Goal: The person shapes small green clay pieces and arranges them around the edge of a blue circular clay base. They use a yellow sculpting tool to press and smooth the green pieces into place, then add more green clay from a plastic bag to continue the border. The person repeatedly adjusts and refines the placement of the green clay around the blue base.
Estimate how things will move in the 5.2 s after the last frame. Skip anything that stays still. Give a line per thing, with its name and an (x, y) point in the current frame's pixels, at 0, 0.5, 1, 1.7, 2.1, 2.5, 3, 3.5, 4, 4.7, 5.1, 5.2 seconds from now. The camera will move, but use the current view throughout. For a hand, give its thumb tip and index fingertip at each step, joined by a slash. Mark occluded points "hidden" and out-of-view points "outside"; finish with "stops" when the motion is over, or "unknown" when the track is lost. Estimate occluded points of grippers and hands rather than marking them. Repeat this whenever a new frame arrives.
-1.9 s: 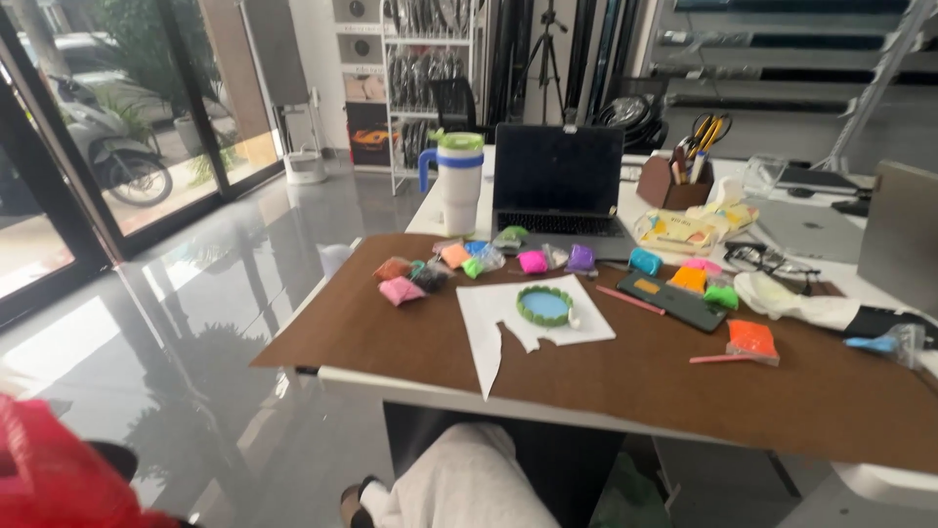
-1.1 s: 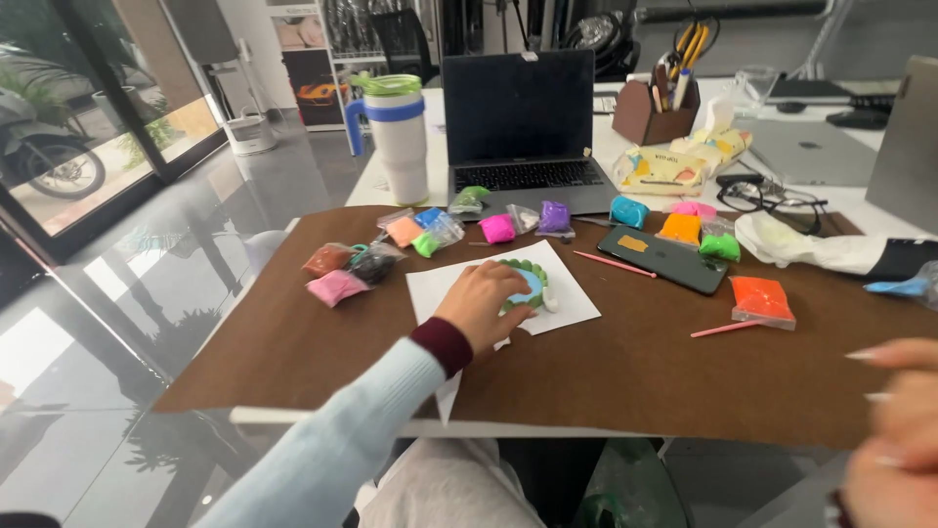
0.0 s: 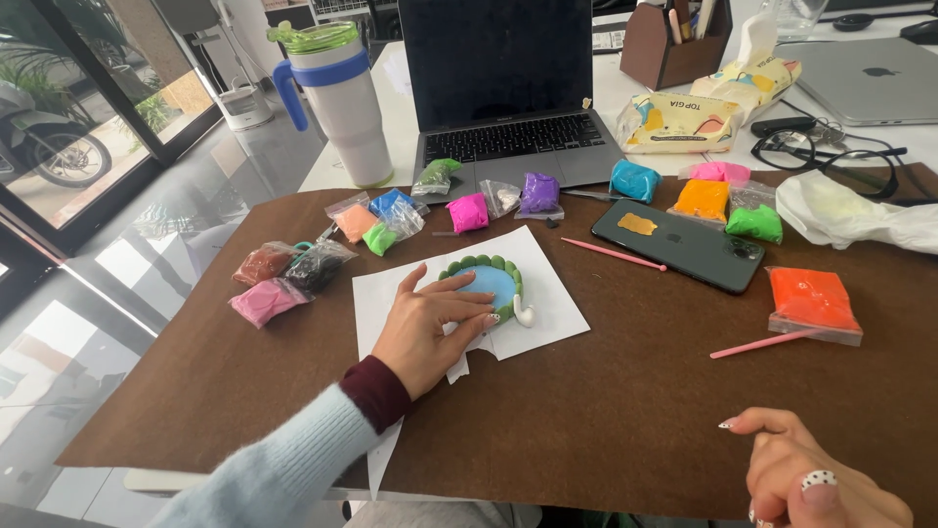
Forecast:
yellow sculpting tool with white tips: hidden hidden hidden hidden (585, 232) (515, 232) (518, 234) (515, 241) (505, 221) (552, 187) (543, 251) (544, 276)
left hand: (489, 320)/(498, 319) (484, 319)/(489, 315) (477, 302)/(479, 309) (467, 290)/(463, 276) (447, 230)/(454, 228) (437, 246)/(443, 237) (432, 259)/(438, 261) (443, 260)/(450, 262) (438, 251)/(447, 250) (448, 262)/(449, 255) (478, 327)/(476, 274) (474, 338)/(470, 265)
right hand: (814, 474)/outside (802, 470)/outside (790, 461)/outside (812, 449)/(775, 524) (561, 241)/(565, 247) (499, 264)/(503, 252) (502, 254)/(502, 253) (492, 262)/(493, 257) (486, 226)/(485, 232) (540, 172)/(538, 217) (521, 302)/(534, 291) (521, 334)/(536, 310)

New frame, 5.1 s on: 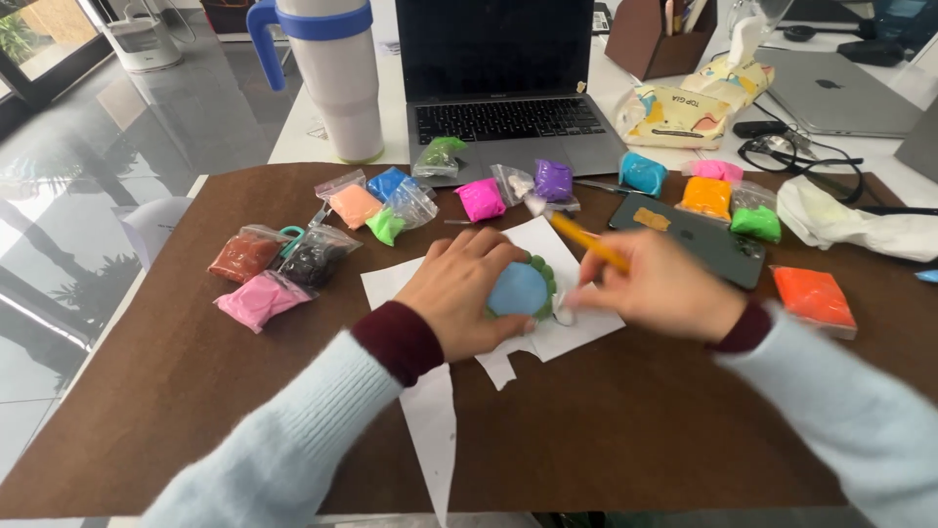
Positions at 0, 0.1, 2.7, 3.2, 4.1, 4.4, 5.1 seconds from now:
yellow sculpting tool with white tips: (594, 245) (591, 270) (761, 359) (564, 323) (577, 321) (576, 321) (578, 303)
left hand: (524, 323)/(517, 266) (523, 334)/(510, 256) (463, 309)/(500, 213) (474, 311)/(510, 223) (502, 317)/(523, 226) (504, 315)/(523, 227) (468, 303)/(477, 225)
right hand: (569, 296)/(581, 285) (567, 329)/(579, 304) (706, 315)/(704, 306) (532, 322)/(534, 319) (555, 321)/(559, 309) (556, 322)/(558, 309) (554, 297)/(551, 288)

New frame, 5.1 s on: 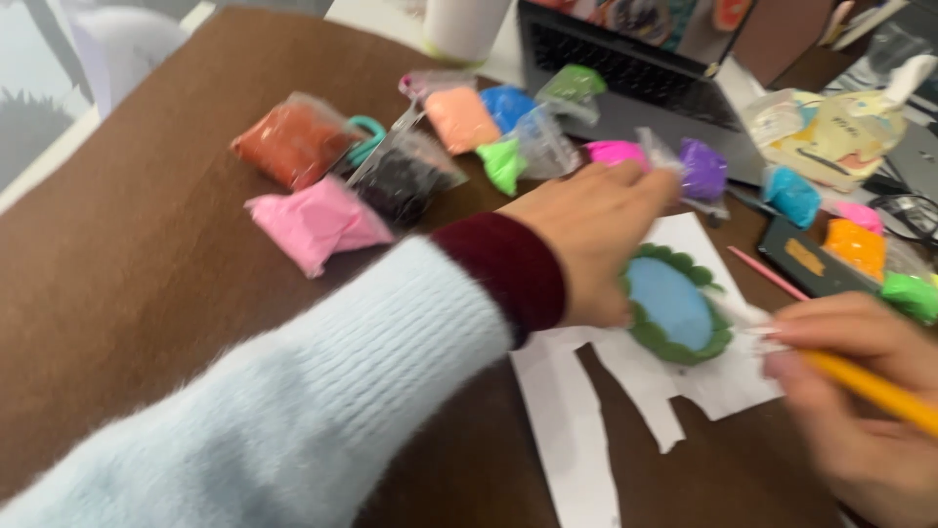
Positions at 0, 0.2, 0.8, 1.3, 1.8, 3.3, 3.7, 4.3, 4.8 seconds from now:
yellow sculpting tool with white tips: (857, 381) (808, 436) (902, 435) (862, 353) hidden (889, 442) stops
left hand: (616, 315)/(661, 212) (607, 324)/(659, 198) (642, 326)/(681, 197) (801, 382)/(774, 243) (787, 397)/(711, 247) (705, 384)/(686, 203) (727, 382)/(673, 190) (765, 292)/(652, 173) (719, 302)/(640, 191)
right hand: (772, 349)/(772, 335) (729, 374)/(709, 363) (839, 353)/(807, 338) (856, 350)/(833, 278) (768, 335)/(735, 247) (716, 387)/(733, 217) (740, 393)/(762, 210) (738, 408)/(762, 213) (728, 383)/(795, 205)

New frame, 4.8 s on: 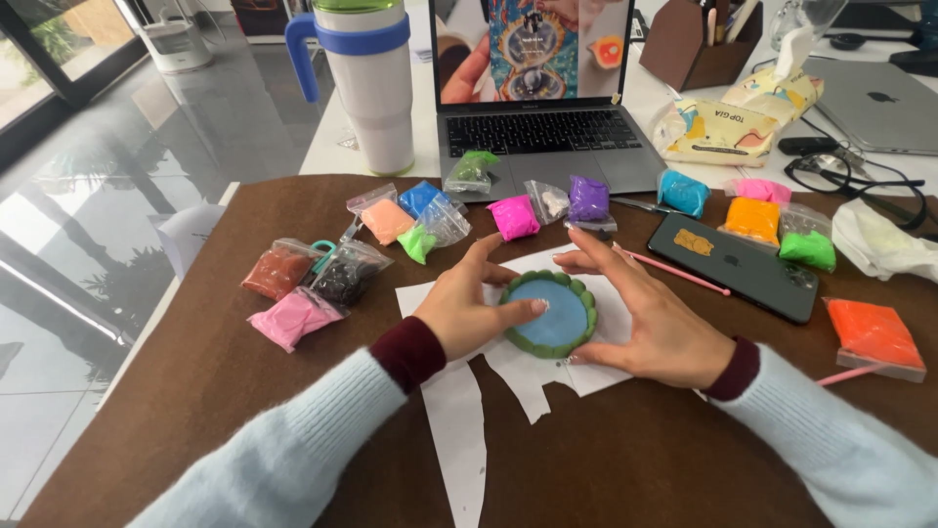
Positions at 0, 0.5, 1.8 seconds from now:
blue clay dish with green scalloped rim: (548, 312) (563, 317) (604, 450)
left hand: (539, 309)/(496, 241) (549, 301)/(516, 224) (467, 413)/(587, 343)
right hand: (572, 364)/(568, 233) (577, 335)/(578, 233) outside/(689, 520)

